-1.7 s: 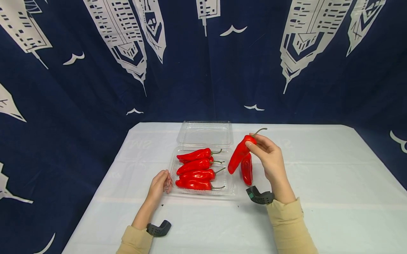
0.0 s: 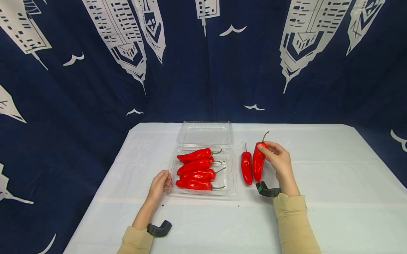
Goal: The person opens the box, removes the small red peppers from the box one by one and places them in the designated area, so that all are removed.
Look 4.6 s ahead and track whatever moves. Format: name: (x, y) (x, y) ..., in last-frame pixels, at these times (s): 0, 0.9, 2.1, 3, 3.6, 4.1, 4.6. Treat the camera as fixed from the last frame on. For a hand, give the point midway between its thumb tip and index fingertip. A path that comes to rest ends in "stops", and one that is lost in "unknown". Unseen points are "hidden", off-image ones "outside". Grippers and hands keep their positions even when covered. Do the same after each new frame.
right hand: (266, 143) (265, 149) (263, 151) (264, 151) (266, 147) (264, 143) (253, 143)

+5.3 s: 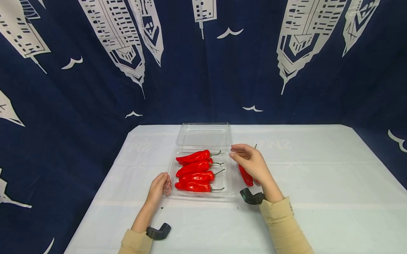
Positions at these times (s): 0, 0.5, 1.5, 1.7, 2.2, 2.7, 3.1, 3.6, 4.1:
right hand: (235, 151) (224, 159) (209, 175) (206, 178) (204, 183) (204, 185) stops

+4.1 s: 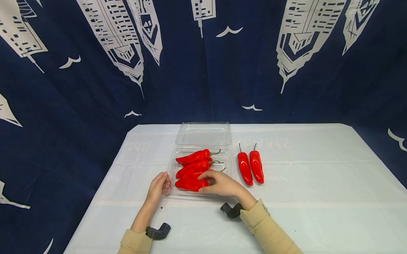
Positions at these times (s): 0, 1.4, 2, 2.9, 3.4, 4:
red pepper: (193, 185) (205, 169) (221, 160) (241, 156) (252, 152) (263, 152)
right hand: (203, 186) (218, 167) (235, 155) (254, 147) (264, 143) (275, 140)

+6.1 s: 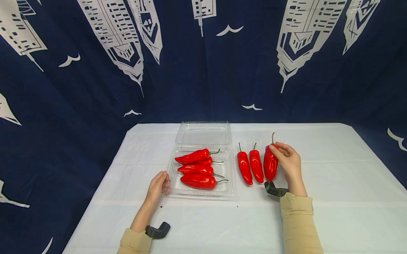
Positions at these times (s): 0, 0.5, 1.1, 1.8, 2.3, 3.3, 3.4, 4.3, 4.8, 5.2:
right hand: (278, 145) (277, 147) (275, 150) (274, 151) (275, 152) (278, 148) (278, 147) (261, 142) (250, 144) (240, 147)

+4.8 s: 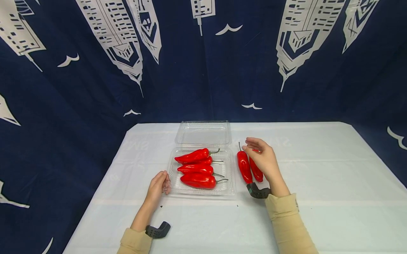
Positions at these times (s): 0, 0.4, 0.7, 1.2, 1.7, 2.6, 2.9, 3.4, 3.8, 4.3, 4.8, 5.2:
right hand: (249, 143) (240, 146) (235, 149) (227, 154) (219, 159) (209, 172) (208, 174) (206, 178) (205, 180) (204, 182) stops

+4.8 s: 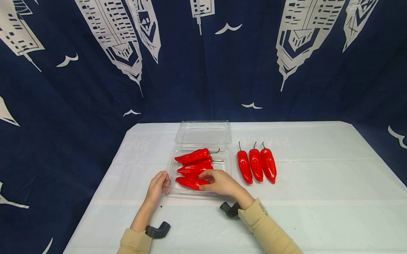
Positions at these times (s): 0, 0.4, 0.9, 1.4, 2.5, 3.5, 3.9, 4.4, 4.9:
red pepper: (194, 183) (194, 184) (194, 182) (194, 183) (197, 180) (208, 170) (212, 166) (218, 160) (230, 153)
right hand: (204, 183) (204, 183) (203, 184) (204, 183) (209, 176) (221, 165) (227, 162) (235, 156) (246, 150)

